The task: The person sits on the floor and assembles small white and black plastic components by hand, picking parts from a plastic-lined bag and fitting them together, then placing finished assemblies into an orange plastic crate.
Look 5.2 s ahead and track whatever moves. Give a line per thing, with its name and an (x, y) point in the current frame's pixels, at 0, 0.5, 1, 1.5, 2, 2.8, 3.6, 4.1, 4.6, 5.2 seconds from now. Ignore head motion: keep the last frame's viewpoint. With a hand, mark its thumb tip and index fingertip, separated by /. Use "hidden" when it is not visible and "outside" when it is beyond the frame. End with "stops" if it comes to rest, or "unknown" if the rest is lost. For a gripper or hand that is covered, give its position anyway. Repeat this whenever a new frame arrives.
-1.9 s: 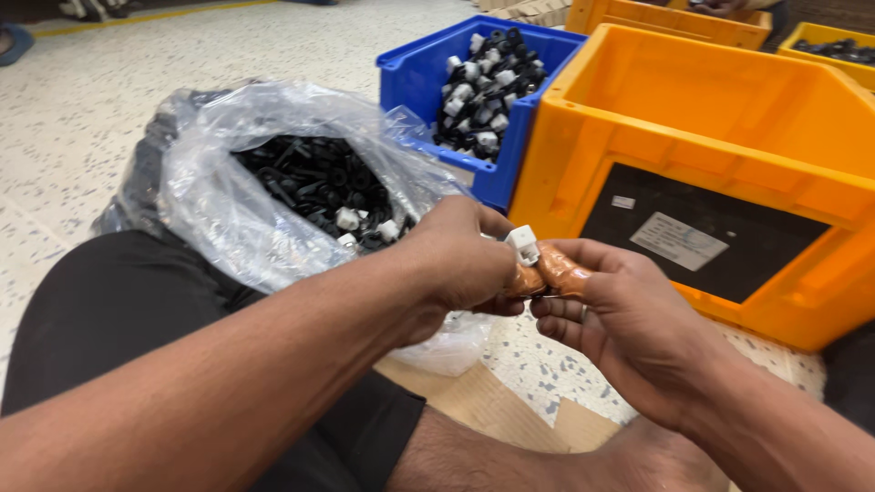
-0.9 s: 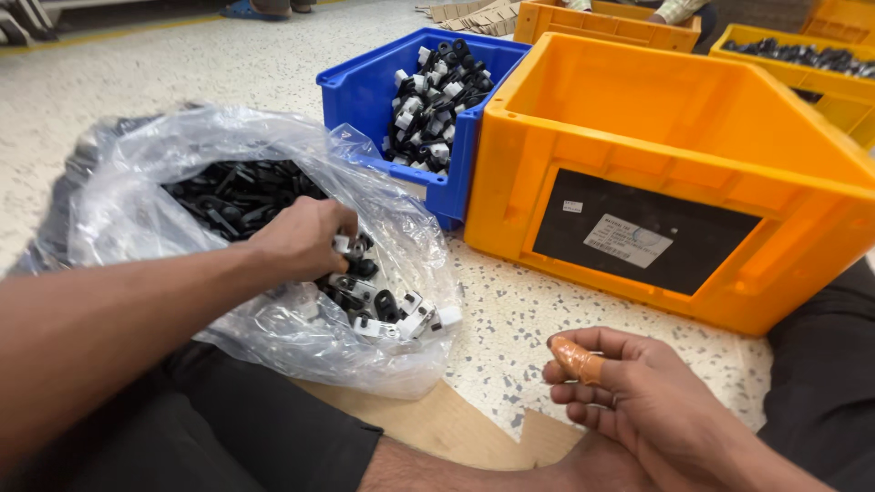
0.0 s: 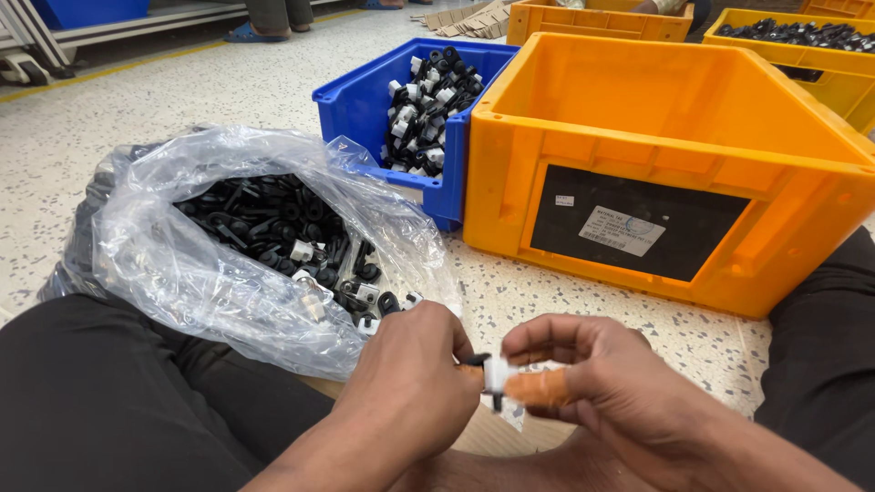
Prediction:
white and black plastic clip assembly: (495, 376) (493, 338) (518, 311) (537, 300) (624, 259) outside hidden hidden outside (486, 122)
left hand: (469, 368)/(461, 353) (461, 321)/(479, 329) (467, 308)/(478, 323) (520, 293)/(528, 298) (586, 262)/(616, 230) outside outside outside outside (472, 150)/(479, 115)
right hand: (512, 380)/(501, 352) (524, 354)/(507, 331) (539, 327)/(534, 303) (547, 327)/(546, 291) (638, 291)/(593, 284) outside (698, 145)/(674, 248) (475, 47)/(487, 167) outside (524, 127)/(500, 134)

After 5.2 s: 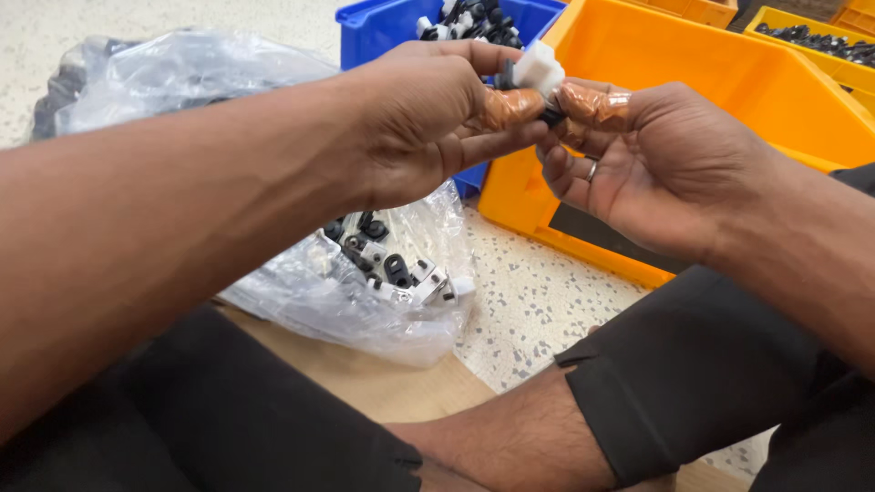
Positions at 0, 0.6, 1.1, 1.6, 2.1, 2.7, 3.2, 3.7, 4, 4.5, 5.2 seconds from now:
white and black plastic clip assembly: (539, 77) (472, 146) outside (471, 51) (486, 194) (495, 230) (529, 221) (532, 222) (537, 225) (529, 254) (499, 189)
left hand: (519, 107)/(529, 68) (456, 149)/(446, 141) outside (455, 85)/(443, 62) (470, 206)/(467, 189) (485, 249)/(483, 216) (510, 176)/(521, 202) (519, 188)/(531, 204) (529, 198)/(537, 214) (528, 215)/(527, 232) (527, 191)/(520, 186)
right hand: (580, 89)/(549, 94) (778, 96)/(759, 97) outside outside (632, 202)/(595, 212) (535, 239)/(520, 234) (546, 179)/(527, 175) (550, 193)/(530, 192) (558, 184)/(531, 189) (545, 185)/(521, 190) (541, 202)/(523, 198)

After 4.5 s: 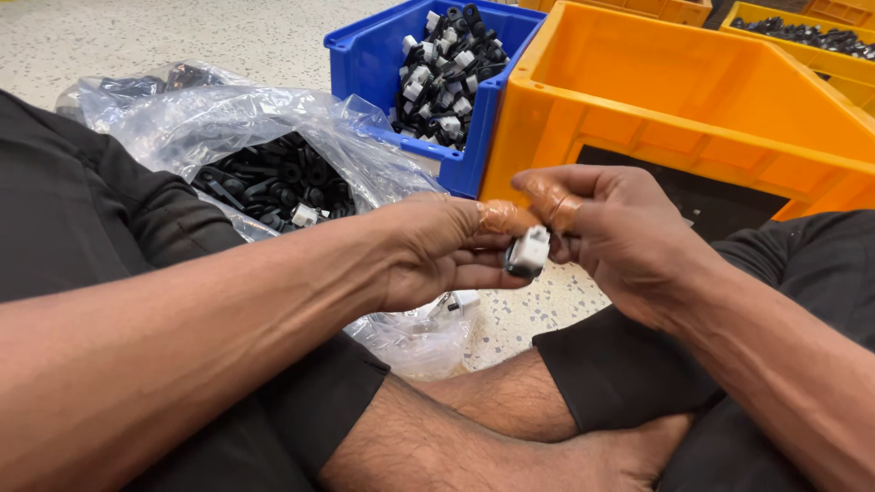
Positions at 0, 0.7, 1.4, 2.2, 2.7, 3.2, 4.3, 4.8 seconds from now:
white and black plastic clip assembly: (529, 253) (495, 192) (508, 203) (469, 5) hidden hidden hidden hidden
left hand: (525, 215)/(525, 232) (522, 192)/(515, 187) (518, 219)/(529, 215) (407, 201)/(389, 199) (317, 261)/(326, 252) (412, 208)/(404, 192) (440, 174)/(449, 183) (450, 181)/(461, 175)
right hand: (539, 185)/(517, 191) (536, 202)/(519, 199) (533, 197)/(519, 198) (512, 17)/(490, 49) (424, 195)/(426, 203) (448, 174)/(440, 197) (489, 210)/(473, 190) (480, 200)/(458, 193)

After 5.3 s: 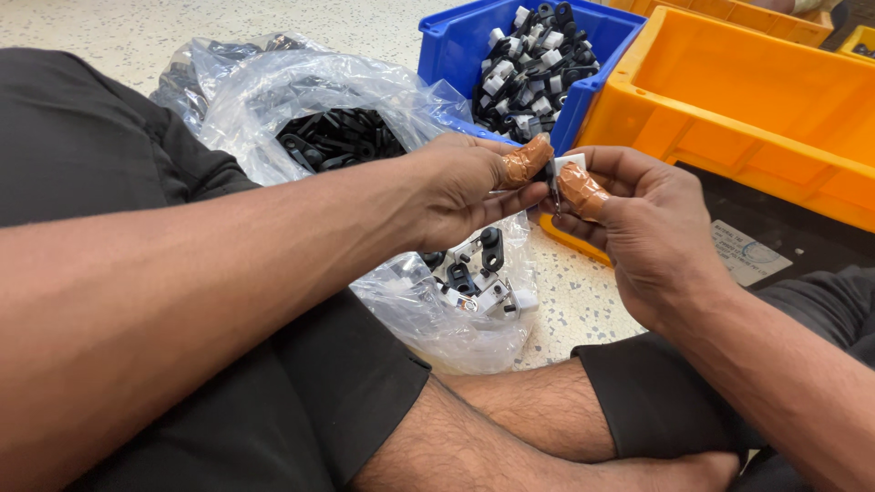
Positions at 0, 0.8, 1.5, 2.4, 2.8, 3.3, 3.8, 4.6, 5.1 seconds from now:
white and black plastic clip assembly: (563, 174) (550, 182) (557, 165) (559, 186) (556, 211) (546, 155) (528, 167) (545, 188) outside
left hand: (539, 157)/(552, 163) (550, 147)/(539, 195) (542, 137)/(548, 155) (553, 152)/(564, 169) (556, 172)/(562, 190) (555, 142)/(551, 170) (528, 176)/(547, 184) (553, 200)/(568, 209) (456, 154)/(446, 152)
right hand: (569, 182)/(557, 169) (565, 190)/(565, 172) (582, 176)/(559, 166) (587, 144)/(559, 149) (575, 157)/(553, 156) (579, 166)/(560, 172) (560, 170)/(543, 181) (567, 167)/(546, 167) (613, 11)/(594, 27)

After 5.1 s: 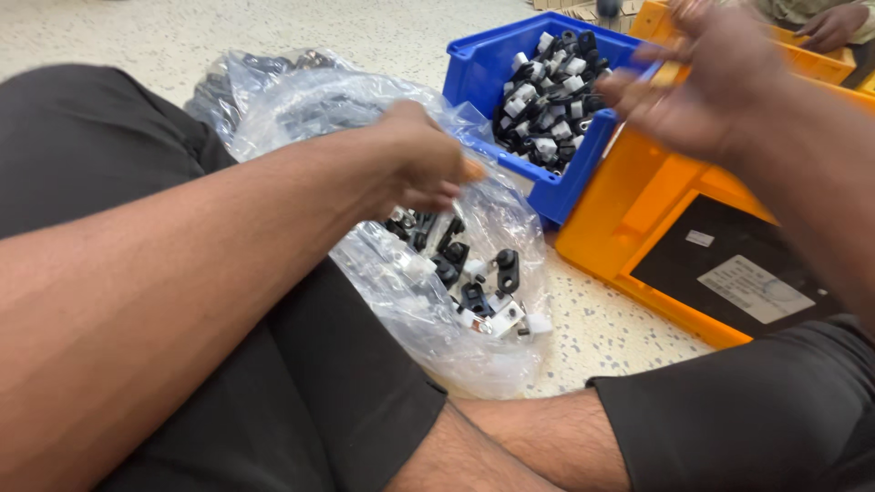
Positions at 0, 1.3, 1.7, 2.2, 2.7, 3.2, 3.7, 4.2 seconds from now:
white and black plastic clip assembly: hidden (532, 296) (573, 226) (585, 195) (564, 199) (597, 191) (598, 220) (591, 204)
left hand: (476, 176)/(465, 173) (526, 322)/(514, 273) (522, 197)/(524, 190) (557, 205)/(558, 225) (543, 176)/(550, 195) (574, 181)/(585, 186) (596, 199)/(577, 206) (580, 212)/(577, 210)
right hand: (640, 46)/(620, 59) (547, 265)/(531, 262) (597, 229)/(572, 220) (611, 232)/(593, 175) (582, 229)/(571, 188) (603, 212)/(595, 183) (622, 230)/(594, 209) (604, 219)/(589, 201)

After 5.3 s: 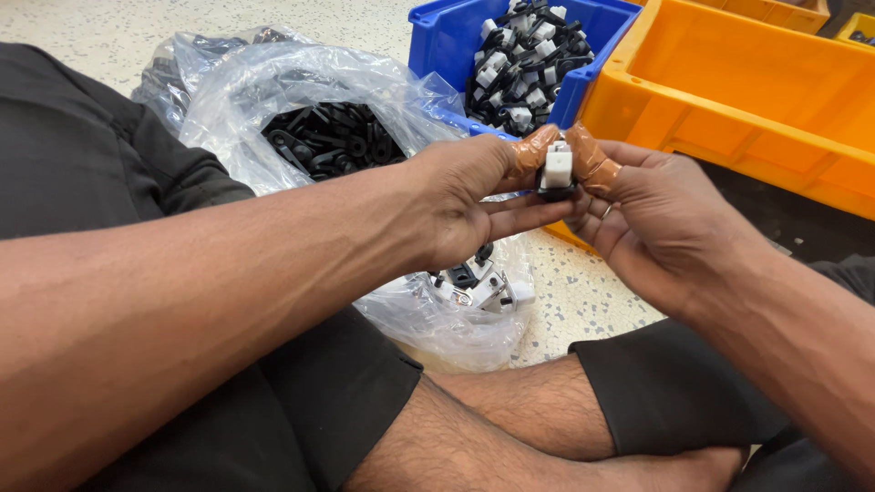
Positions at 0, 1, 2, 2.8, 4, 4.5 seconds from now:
white and black plastic clip assembly: (556, 169) (572, 197) (537, 151) (542, 163) outside hidden
left hand: (551, 140)/(564, 164) (577, 170)/(570, 181) (541, 181)/(538, 157) (546, 163)/(563, 184) (485, 246)/(478, 233) (435, 219)/(413, 185)
right hand: (586, 142)/(556, 146) (584, 125)/(552, 149) (574, 174)/(555, 163) (572, 158)/(549, 175) outside (583, 203)/(574, 216)

